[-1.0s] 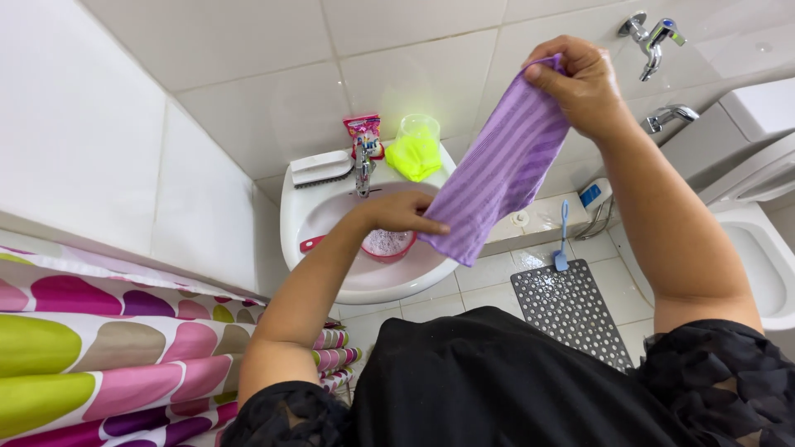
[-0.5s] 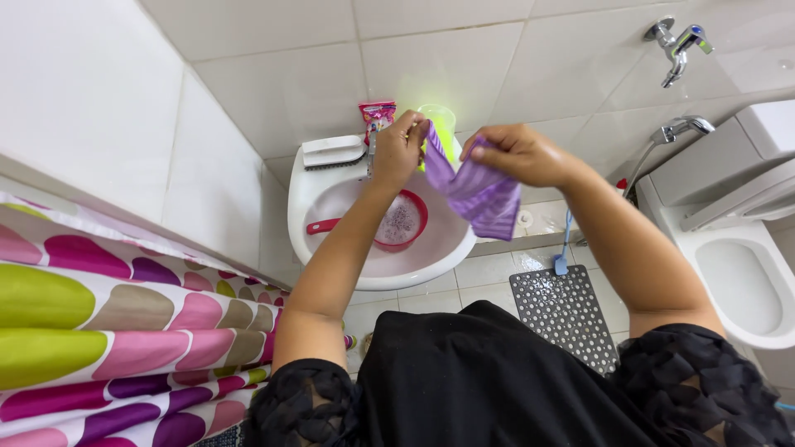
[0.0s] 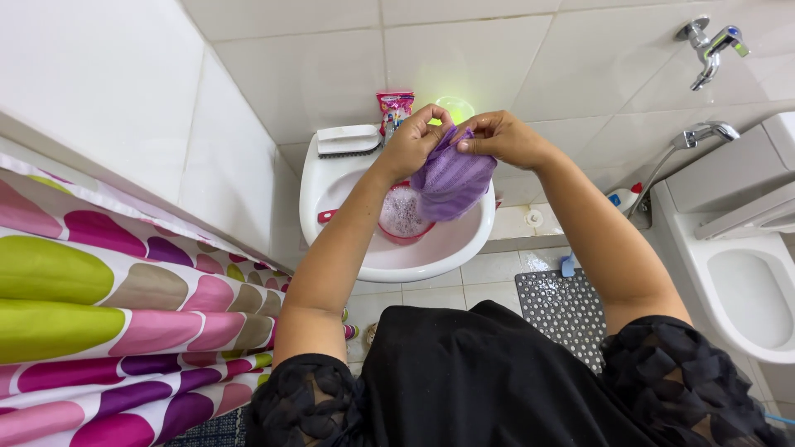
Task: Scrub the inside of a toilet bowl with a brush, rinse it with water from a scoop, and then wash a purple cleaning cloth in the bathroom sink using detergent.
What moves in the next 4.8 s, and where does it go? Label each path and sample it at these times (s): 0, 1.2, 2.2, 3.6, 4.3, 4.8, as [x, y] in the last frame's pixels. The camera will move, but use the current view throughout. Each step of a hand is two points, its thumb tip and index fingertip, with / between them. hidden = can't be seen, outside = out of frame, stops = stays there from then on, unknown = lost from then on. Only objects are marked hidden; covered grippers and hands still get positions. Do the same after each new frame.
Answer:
purple striped cleaning cloth: [452, 176] [428, 160] [450, 160] [454, 141] [464, 62] outside
left hand: [447, 125]/[451, 125] [426, 117]/[416, 95] [418, 141]/[418, 139] [467, 91]/[469, 57] [402, 63]/[388, 45] outside
right hand: [461, 146]/[453, 143] [457, 119]/[468, 87] [493, 129]/[488, 122] [454, 111]/[458, 78] [458, 7]/outside outside

